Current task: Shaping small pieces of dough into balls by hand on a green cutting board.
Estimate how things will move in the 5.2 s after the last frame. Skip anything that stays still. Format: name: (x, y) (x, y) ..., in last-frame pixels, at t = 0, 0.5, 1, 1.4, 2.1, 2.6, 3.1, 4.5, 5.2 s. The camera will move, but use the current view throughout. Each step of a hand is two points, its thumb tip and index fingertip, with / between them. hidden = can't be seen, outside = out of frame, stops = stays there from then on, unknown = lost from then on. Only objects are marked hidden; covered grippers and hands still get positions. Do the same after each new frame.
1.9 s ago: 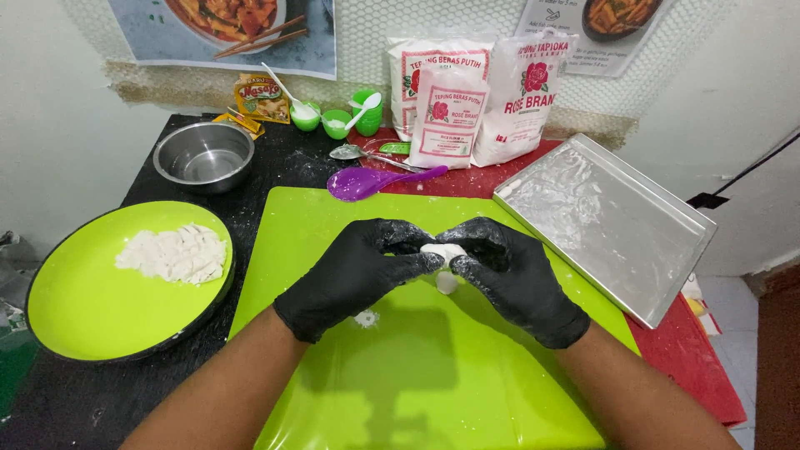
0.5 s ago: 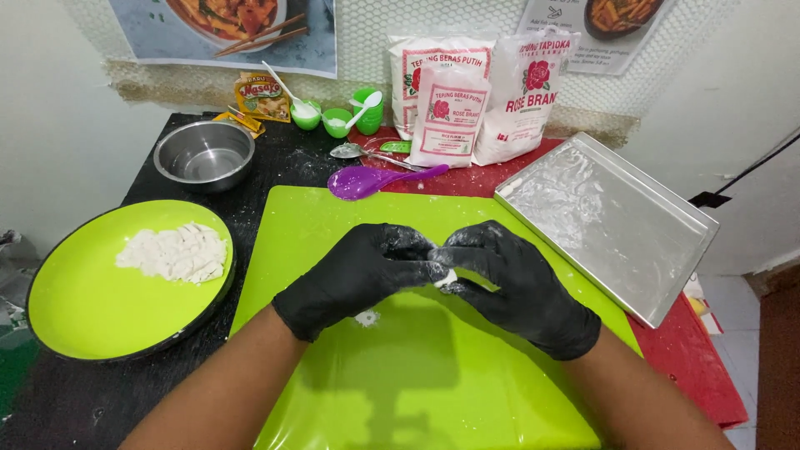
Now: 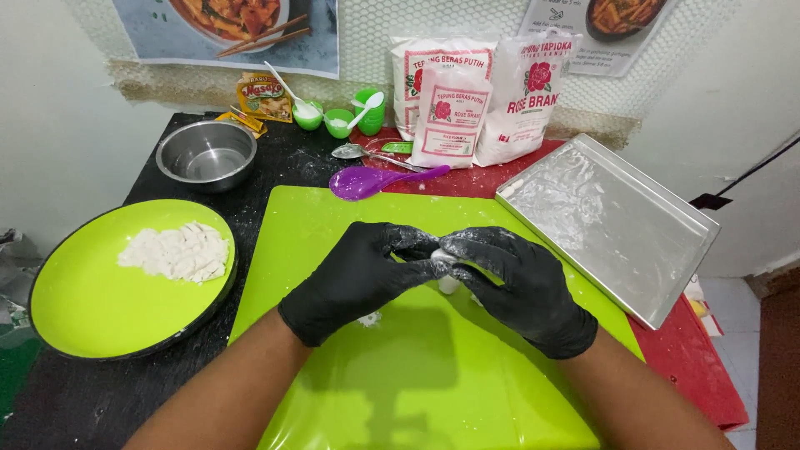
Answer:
white dough piece: (442, 256) (449, 270) (433, 244) (423, 230) (421, 227) (419, 225) (415, 219) (433, 242) (446, 266)
white dough ball: (449, 285) (449, 285) (449, 285) (449, 285) (447, 284) (446, 284) (485, 218) (478, 226) (478, 226)
tiny white dough scrap: hidden hidden (479, 237) (500, 241) hidden hidden hidden (506, 247) hidden
left hand: (447, 266)/(445, 250) (438, 271)/(442, 268) (437, 246)/(441, 244) (430, 234)/(429, 224) (442, 270)/(441, 250) (426, 227)/(425, 218) (420, 222)/(422, 212) (434, 244)/(433, 232) (436, 263)/(442, 257)
right hand: (450, 271)/(449, 246) (453, 276)/(452, 257) (472, 243)/(471, 231) (502, 248)/(501, 236) (443, 280)/(441, 261) (439, 295)/(437, 275) (483, 231)/(478, 212) (462, 253)/(472, 216) (447, 273)/(443, 252)

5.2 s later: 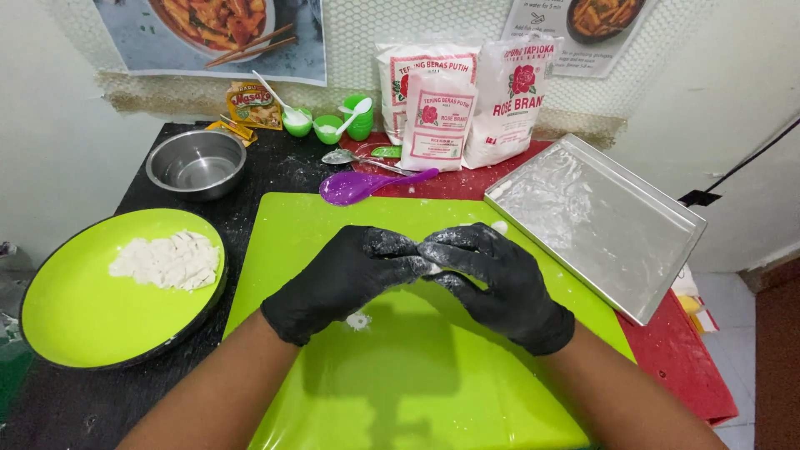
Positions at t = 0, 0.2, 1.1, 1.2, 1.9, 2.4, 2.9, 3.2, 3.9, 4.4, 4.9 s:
white dough piece: (432, 267) (427, 275) (433, 271) (432, 265) (433, 261) (431, 266) (429, 266) (432, 267) (436, 283) (433, 276) (431, 269)
left hand: (423, 265)/(429, 258) (429, 281)/(430, 270) (427, 263)/(432, 260) (431, 269)/(434, 263) (423, 260)/(427, 276) (418, 259)/(424, 273) (417, 253)/(419, 270) (415, 238)/(421, 262) (424, 275)/(428, 270) (425, 281)/(428, 280) (418, 264)/(427, 274)

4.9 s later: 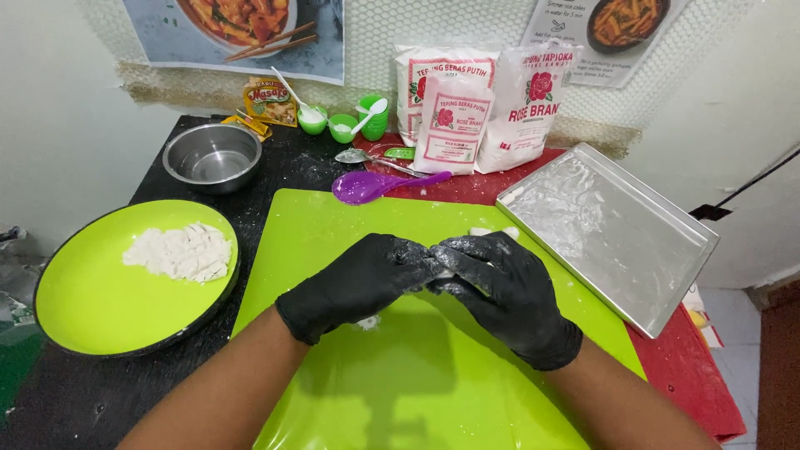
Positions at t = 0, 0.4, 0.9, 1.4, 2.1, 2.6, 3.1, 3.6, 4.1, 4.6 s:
white dough piece: (445, 273) (449, 271) hidden hidden hidden (380, 302) (374, 320) hidden hidden hidden
left hand: (432, 267)/(440, 277) (443, 277)/(447, 269) (377, 250)/(373, 238) (359, 274)/(366, 248) (359, 271)/(362, 247) (357, 279)/(369, 247) (357, 280)/(368, 247) (357, 280)/(367, 246) (358, 272)/(363, 246) (359, 274)/(363, 249)
right hand: (443, 277)/(440, 256) (446, 282)/(445, 255) (428, 289)/(415, 276) (403, 324)/(384, 312) (390, 311)/(376, 303) (386, 306)/(375, 296) (384, 324)/(373, 320) (375, 343)/(363, 337) (375, 355)/(370, 349) (397, 333)/(392, 322)

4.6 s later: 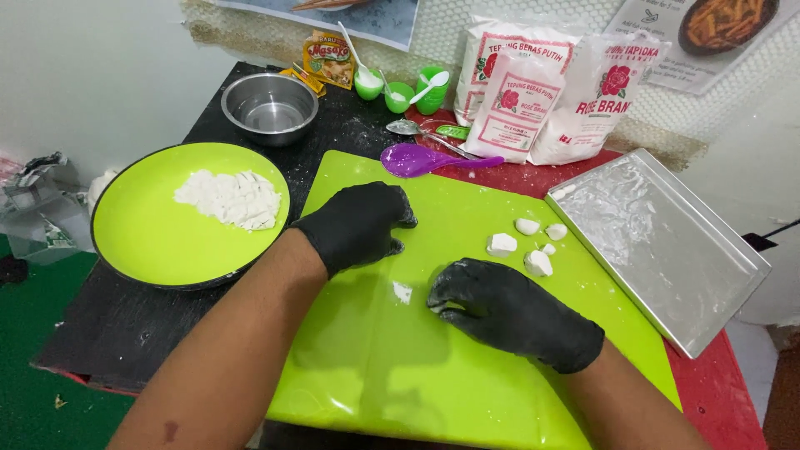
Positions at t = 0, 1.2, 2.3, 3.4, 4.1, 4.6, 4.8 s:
white dough piece: hidden (440, 296) hidden (476, 324) (468, 303) (463, 288) (457, 296)
right hand: (438, 311)/(434, 299) (441, 299)/(437, 293) (438, 271)/(418, 262) (471, 347)/(475, 326) (463, 296)/(465, 290) (466, 287)/(456, 281) (459, 299)/(447, 289)

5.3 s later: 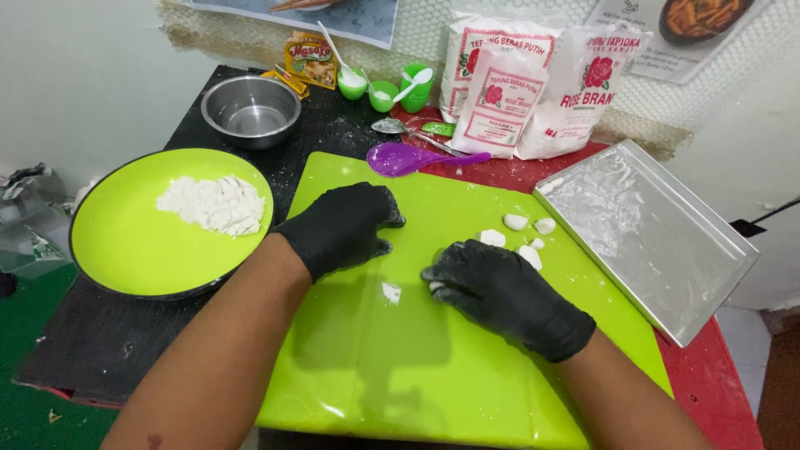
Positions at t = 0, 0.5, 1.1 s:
white dough piece: (436, 286) (432, 270) (419, 252)
right hand: (430, 292)/(431, 279) (435, 275)/(429, 263) (428, 267)/(409, 231)

